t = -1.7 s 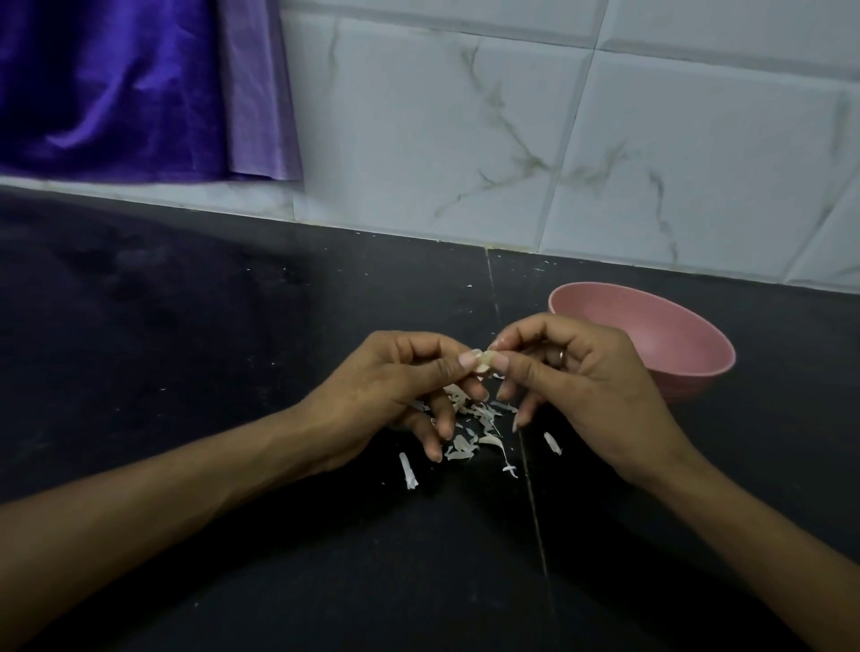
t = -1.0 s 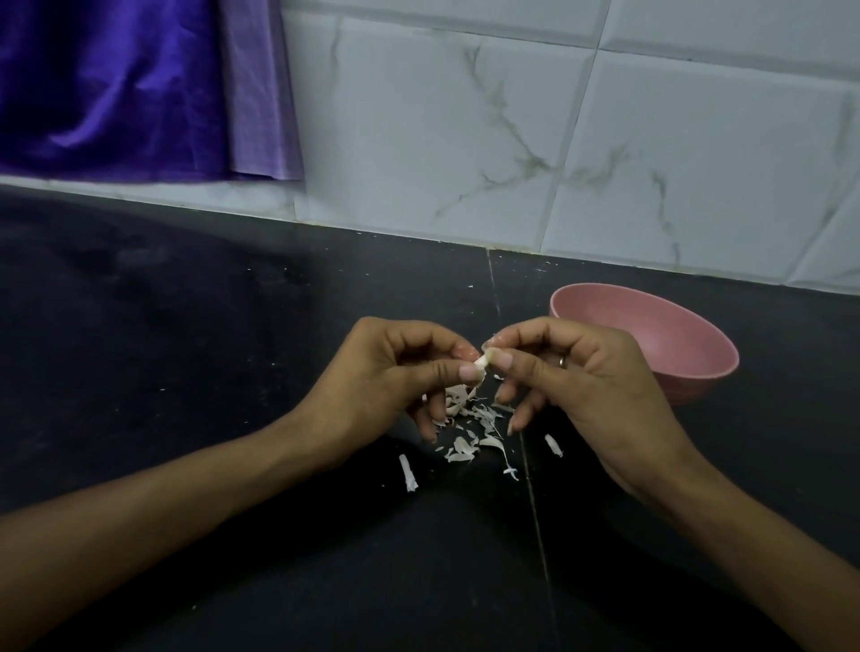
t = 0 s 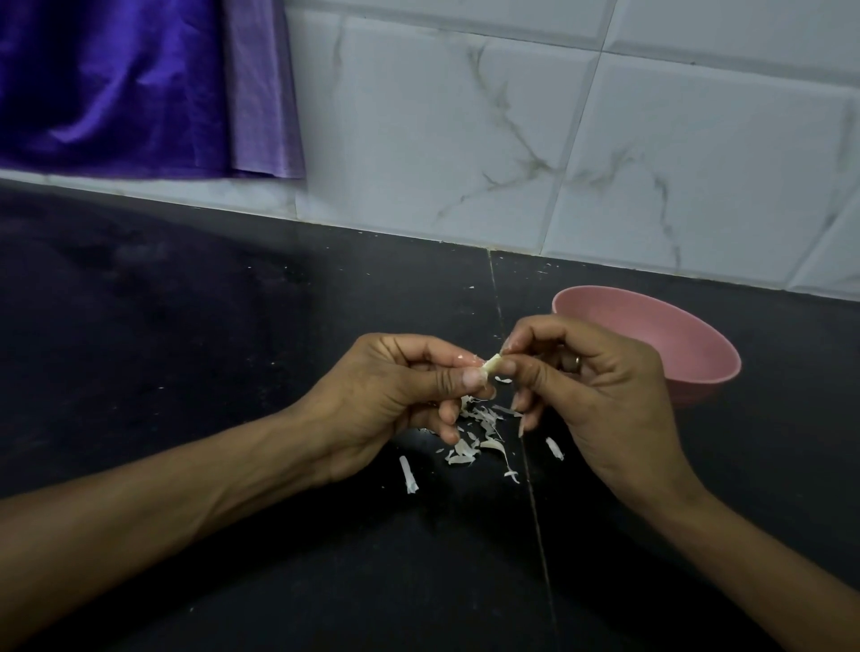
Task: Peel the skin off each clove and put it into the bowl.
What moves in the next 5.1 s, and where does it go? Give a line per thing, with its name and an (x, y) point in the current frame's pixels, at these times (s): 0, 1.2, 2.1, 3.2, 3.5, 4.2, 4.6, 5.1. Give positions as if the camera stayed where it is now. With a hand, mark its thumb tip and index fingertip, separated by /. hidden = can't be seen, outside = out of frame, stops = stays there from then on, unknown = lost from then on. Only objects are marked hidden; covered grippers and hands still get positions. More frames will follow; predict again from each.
small garlic clove: (492, 363) (451, 320) (470, 338) (493, 350) (489, 359) (497, 349) (490, 359) (497, 352)
left hand: (483, 387)/(488, 382) (455, 334)/(469, 340) (469, 343)/(488, 358) (490, 366)/(494, 374) (490, 375)/(474, 360) (485, 366)/(473, 336) (485, 372)/(472, 364) (471, 341)/(460, 345)

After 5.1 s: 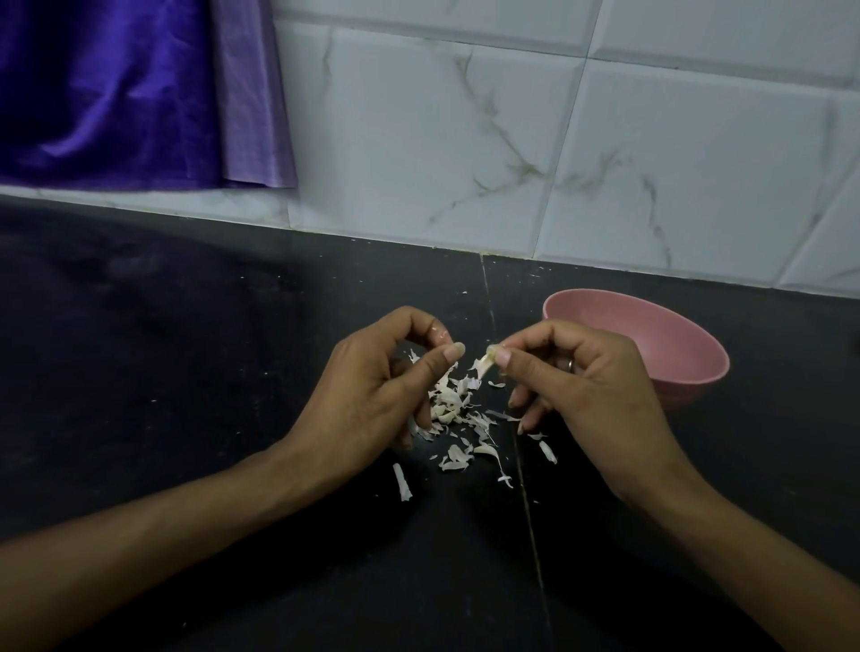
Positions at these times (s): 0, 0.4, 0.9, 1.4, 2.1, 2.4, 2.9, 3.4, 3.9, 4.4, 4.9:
small garlic clove: (488, 358) (481, 370) (485, 365) (503, 341) (474, 372) (469, 372) (469, 377) (469, 368) (443, 340) (419, 316) (462, 350)
left hand: (461, 348)/(450, 351) (488, 390)/(474, 360) (478, 371)/(466, 380) (463, 361)/(454, 375) (482, 391)/(481, 378) (481, 391)/(464, 384) (483, 398)/(463, 393) (475, 391)/(472, 386) (454, 356)/(459, 355) (434, 329)/(434, 332) (466, 367)/(459, 361)
right hand: (494, 355)/(493, 360) (482, 367)/(486, 377) (487, 363)/(489, 372) (510, 339)/(504, 346) (480, 368)/(477, 374) (483, 369)/(465, 367) (479, 372)/(463, 373) (481, 364)/(464, 366) (486, 360)/(471, 356) (500, 350)/(480, 346) (487, 370)/(483, 349)

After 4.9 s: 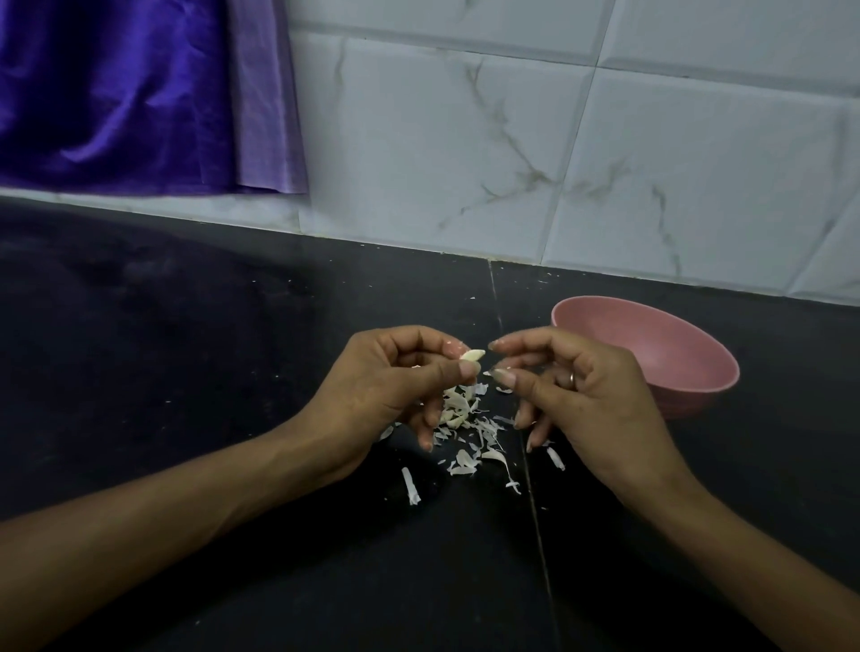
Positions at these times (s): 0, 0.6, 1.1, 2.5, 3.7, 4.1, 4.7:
small garlic clove: (472, 356) (479, 375) (481, 376) (488, 380) (478, 383) stops
left hand: (475, 373)/(468, 366) (486, 393)/(474, 359) (478, 383)/(473, 391) (478, 387)/(473, 381) (486, 403)/(473, 376) (488, 409)/(464, 370) (488, 402)/(458, 370)
right hand: (495, 376)/(492, 356) (494, 374)/(485, 378) (490, 376)/(481, 381) (490, 380)/(495, 401) (487, 389)/(470, 385) (489, 384)/(465, 379) (484, 380)/(465, 377)

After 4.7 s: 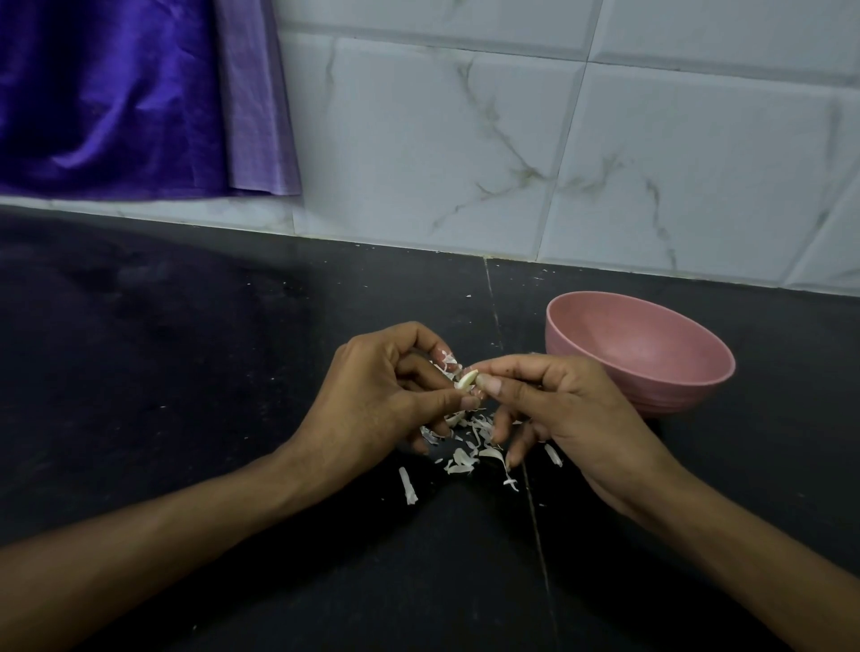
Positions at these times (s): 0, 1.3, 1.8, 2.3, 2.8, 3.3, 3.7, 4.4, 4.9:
small garlic clove: (468, 380) (467, 387) (468, 380) (467, 380) (465, 365) (453, 343) (464, 351) (494, 362) (476, 378)
left hand: (483, 400)/(453, 368) (485, 408)/(456, 371) (475, 405)/(469, 375) (469, 403)/(472, 386) (464, 382)/(491, 358) (457, 358)/(470, 332) (463, 369)/(469, 338) (472, 375)/(468, 365) (468, 378)/(463, 368)
right hand: (479, 377)/(460, 375) (477, 382)/(458, 384) (481, 377)/(460, 379) (484, 383)/(464, 388) (487, 373)/(469, 375) (483, 374)/(476, 375) (490, 372)/(494, 381) (491, 373)/(479, 364) (486, 388)/(470, 382)

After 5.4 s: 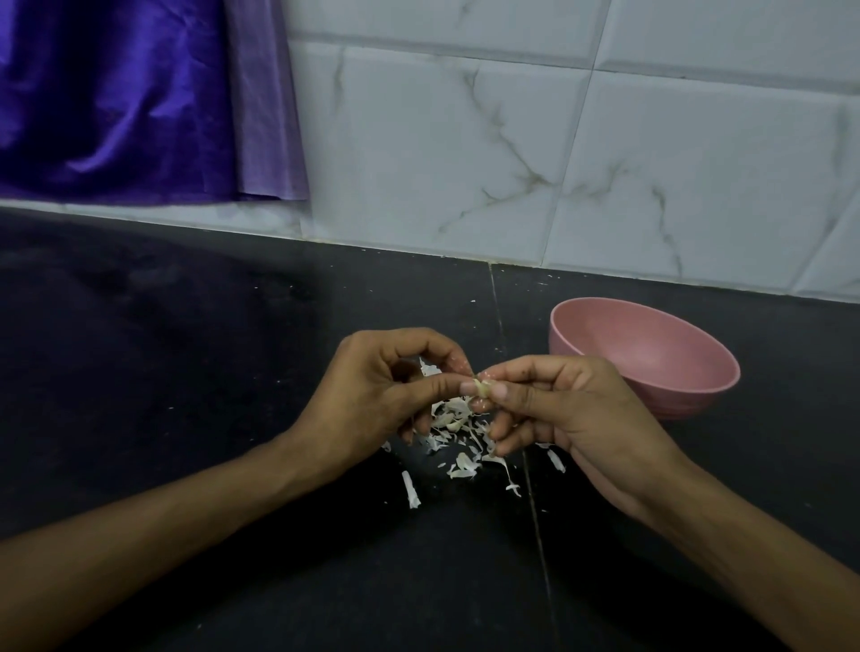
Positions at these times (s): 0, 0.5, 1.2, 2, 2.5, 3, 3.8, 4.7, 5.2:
small garlic clove: (482, 389) (482, 394) (487, 376) (496, 358) (485, 376) (481, 381) (477, 391) (480, 375) (468, 358)
left hand: (475, 382)/(468, 376) (483, 388)/(466, 383) (480, 386)/(472, 384) (469, 397)/(455, 374) (476, 391)/(464, 385) (472, 385)/(474, 380) (482, 407)/(475, 397) (477, 394)/(486, 402) (472, 382)/(471, 371)
right hand: (491, 393)/(474, 388) (489, 401)/(467, 400) (490, 388)/(465, 388) (502, 368)/(487, 358) (495, 379)/(490, 366) (493, 378)/(492, 364) (493, 384)/(505, 363) (502, 374)/(530, 340) (502, 369)/(505, 344)

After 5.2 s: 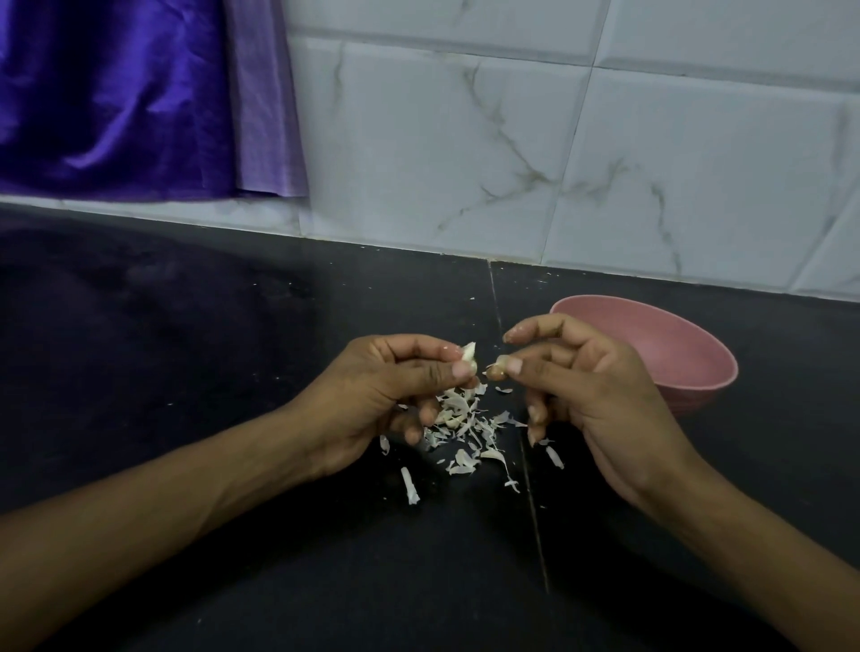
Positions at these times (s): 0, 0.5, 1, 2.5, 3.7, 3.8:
small garlic clove: (468, 355) (476, 377) (474, 386) (477, 367) (468, 351) (464, 346)
left hand: (472, 378)/(471, 368) (481, 398)/(469, 386) (483, 409)/(468, 393) (477, 388)/(471, 378) (468, 373)/(488, 374) (465, 364)/(487, 367)
right hand: (502, 366)/(505, 341) (492, 372)/(474, 368) (478, 392)/(477, 385) (491, 374)/(478, 356) (493, 375)/(494, 371) (496, 371)/(500, 363)

